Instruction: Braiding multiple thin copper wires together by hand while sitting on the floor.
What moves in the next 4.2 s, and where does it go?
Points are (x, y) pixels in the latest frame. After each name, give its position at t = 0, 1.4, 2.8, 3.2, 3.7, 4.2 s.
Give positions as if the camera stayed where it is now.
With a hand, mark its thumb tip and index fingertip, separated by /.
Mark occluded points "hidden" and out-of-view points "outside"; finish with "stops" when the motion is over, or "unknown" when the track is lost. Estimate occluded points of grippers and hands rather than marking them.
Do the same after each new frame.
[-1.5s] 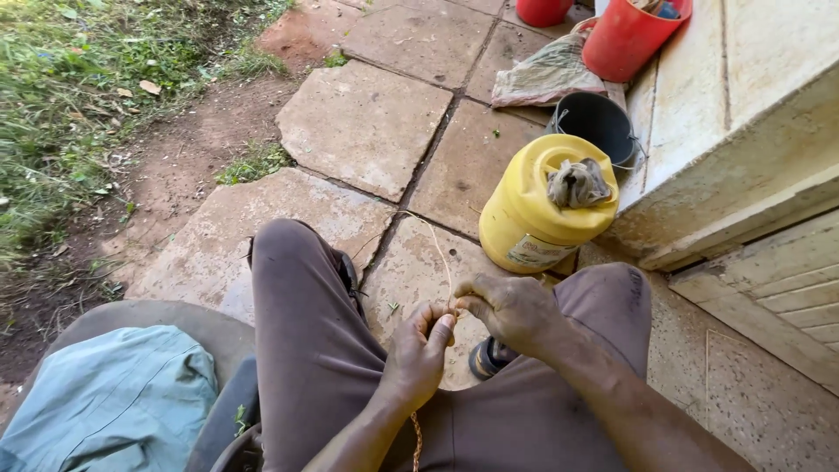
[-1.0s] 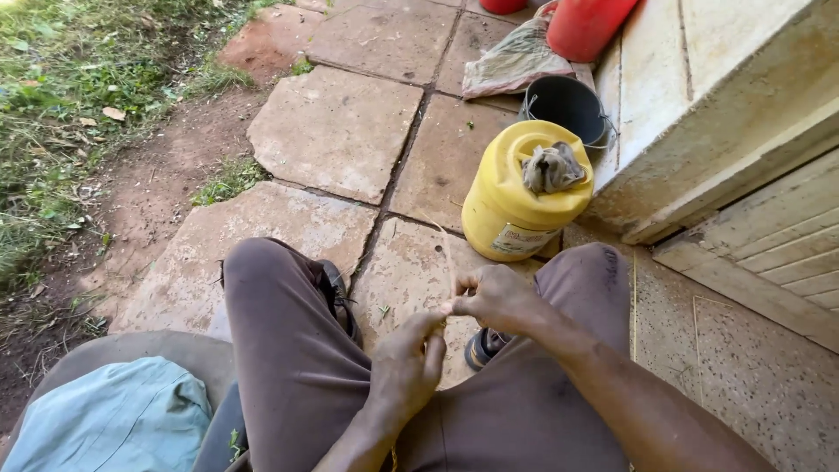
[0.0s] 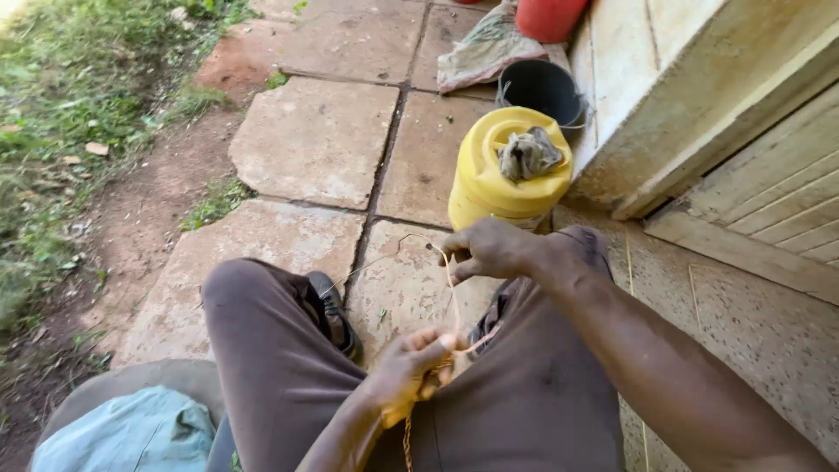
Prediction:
braided copper wires: (448, 350) (399, 328) (411, 323) (420, 331) (421, 337) (418, 347)
left hand: (454, 346)/(463, 352) (394, 321)/(402, 333) (418, 336)/(420, 333) (408, 332)/(425, 322) (416, 336)/(422, 333) (417, 338)/(407, 340)
right hand: (454, 284)/(449, 266) (416, 326)/(407, 323) (421, 312)/(428, 305) (430, 300)/(434, 298) (428, 312)/(425, 303) (417, 317)/(424, 299)

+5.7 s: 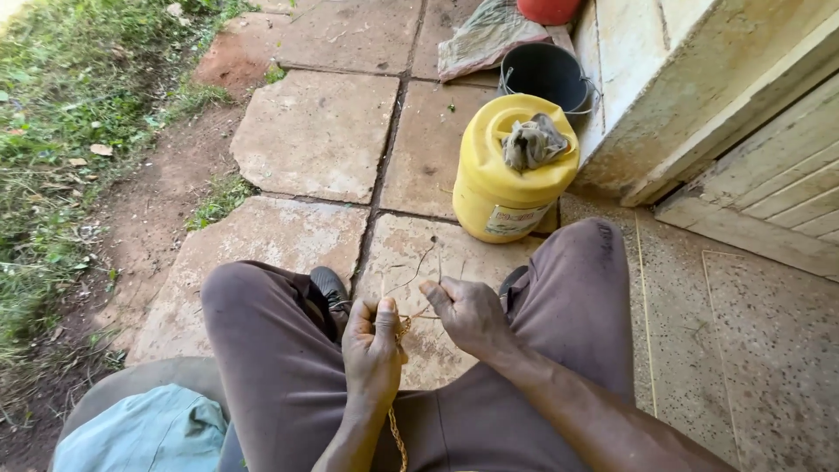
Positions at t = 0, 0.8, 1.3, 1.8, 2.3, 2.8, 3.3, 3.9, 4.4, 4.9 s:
braided copper wires: (404, 321) (417, 319) (429, 326) (427, 338) (429, 332) (393, 342) (351, 347) (325, 322) (394, 317) (403, 321)
left hand: (385, 302)/(396, 316) (419, 323)/(419, 334) (424, 350)/(420, 301) (418, 327)/(436, 321) (423, 329)/(417, 337) (383, 330)/(382, 322) (332, 353)/(333, 340) (302, 324)/(306, 314) (387, 316)/(386, 313) (399, 319)/(399, 321)
right hand: (423, 287)/(451, 315) (419, 317)/(416, 310) (430, 298)/(431, 301) (427, 296)/(429, 287) (419, 299)/(437, 298) (432, 320)/(431, 311) (388, 286)/(382, 278) (589, 196)/(596, 178) (425, 310)/(419, 300) (418, 320)/(428, 308)

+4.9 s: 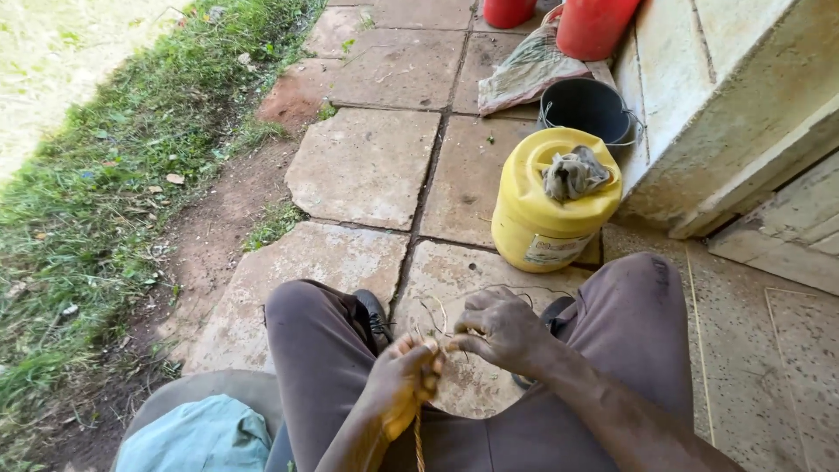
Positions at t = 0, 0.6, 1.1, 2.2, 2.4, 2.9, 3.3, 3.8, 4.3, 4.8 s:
braided copper wires: (435, 346) (436, 338) (404, 336) (438, 344) (446, 337) (451, 355) (448, 340) (428, 383) (315, 423) (345, 338)
left hand: (431, 344)/(431, 346) (430, 333)/(428, 335) (393, 320)/(393, 326) (431, 344)/(441, 327) (438, 352)/(444, 333) (449, 348)/(454, 346) (442, 340)/(439, 355) (423, 381)/(415, 396) (307, 404)/(313, 417) (326, 334)/(333, 337)
right hand: (450, 345)/(460, 334) (446, 340)/(448, 331) (453, 345)/(456, 343) (447, 311)/(447, 311) (443, 318)/(448, 315) (446, 319)/(451, 310) (449, 318)/(463, 295) (606, 217)/(598, 194) (695, 214)/(702, 208) unknown

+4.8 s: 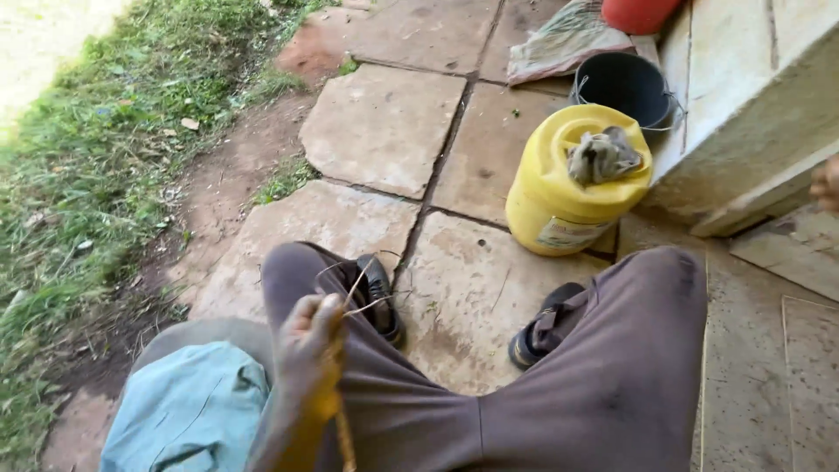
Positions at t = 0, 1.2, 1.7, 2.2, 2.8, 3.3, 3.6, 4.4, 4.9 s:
braided copper wires: (343, 315) (441, 318) (444, 330) (450, 337) (423, 333) (437, 331) (439, 324) (445, 341) (440, 323)
left hand: (325, 310)/(331, 313) (440, 325)/(443, 320) (433, 324)/(447, 321) (452, 340)/(444, 351) (413, 319)/(406, 329) (444, 330)/(438, 338) (440, 327)/(444, 333) (435, 330)/(449, 321) (440, 328)/(443, 341)

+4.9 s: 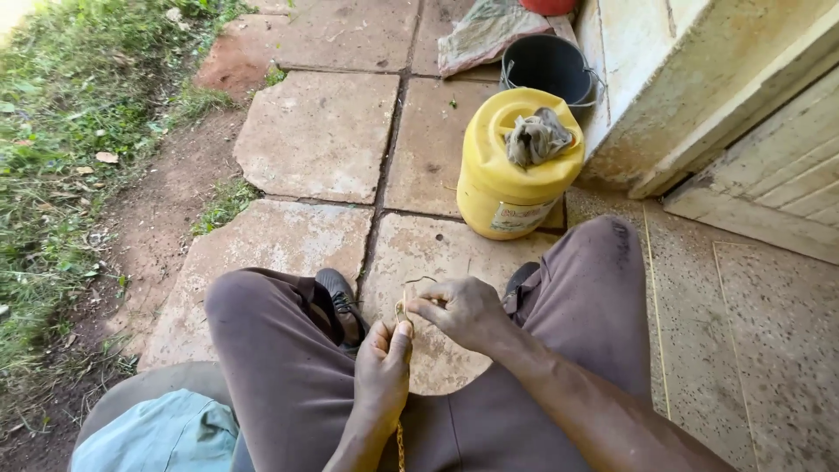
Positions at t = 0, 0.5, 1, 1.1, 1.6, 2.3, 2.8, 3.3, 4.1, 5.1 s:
braided copper wires: (405, 320) (382, 395) (360, 402) (367, 405) (358, 442) (387, 328) (403, 320) (409, 365) (385, 348) (385, 362)
left hand: (405, 325)/(411, 337) (373, 412)/(378, 430) (362, 418)/(369, 429) (360, 423)/(366, 436) (321, 455)/(326, 470) (374, 321)/(393, 331) (406, 329)/(416, 340) (400, 361)/(405, 377) (378, 339)/(388, 348) (364, 353)/(384, 337)
right hand: (418, 299)/(416, 297) (498, 186)/(512, 169) (478, 209)/(487, 201) (475, 209)/(485, 207) (659, 141)/(657, 148) (456, 202)/(451, 202) (399, 316)/(408, 315) (577, 166)/(577, 154) (405, 334)/(398, 311) (411, 339)/(414, 335)

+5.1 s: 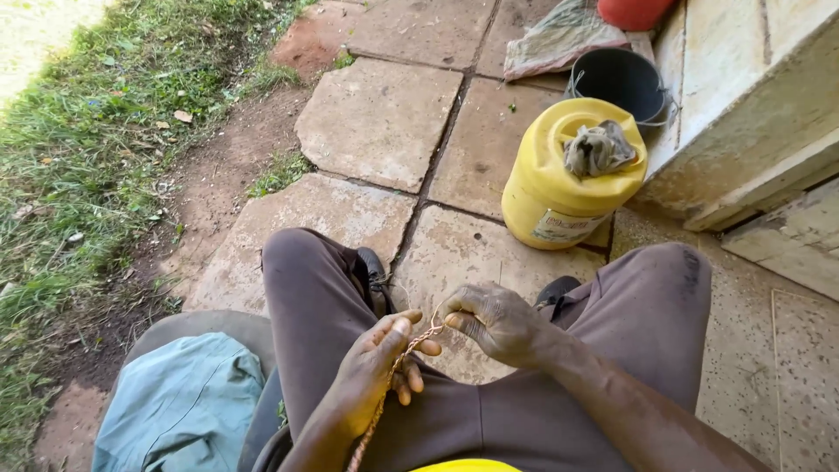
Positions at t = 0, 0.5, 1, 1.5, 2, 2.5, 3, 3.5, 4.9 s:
braided copper wires: (419, 340) (400, 344) (400, 343) (396, 347) (378, 337) (445, 302) (446, 307) (444, 297) (449, 297)
left hand: (401, 327)/(420, 316) (361, 448)/(359, 450) outside/(324, 462) (331, 440)/(338, 401) (309, 434)/(300, 387) (433, 299)/(441, 299) (443, 313)/(446, 311) (439, 306)/(444, 301) (448, 308)/(446, 317)
right hand: (448, 322)/(452, 319) (472, 281)/(472, 274) (481, 268)/(481, 266) (485, 278)/(483, 268) (470, 291)/(471, 282) (461, 294)/(462, 285) (454, 302)/(456, 293) (455, 291)/(462, 291) (456, 291)/(452, 285)

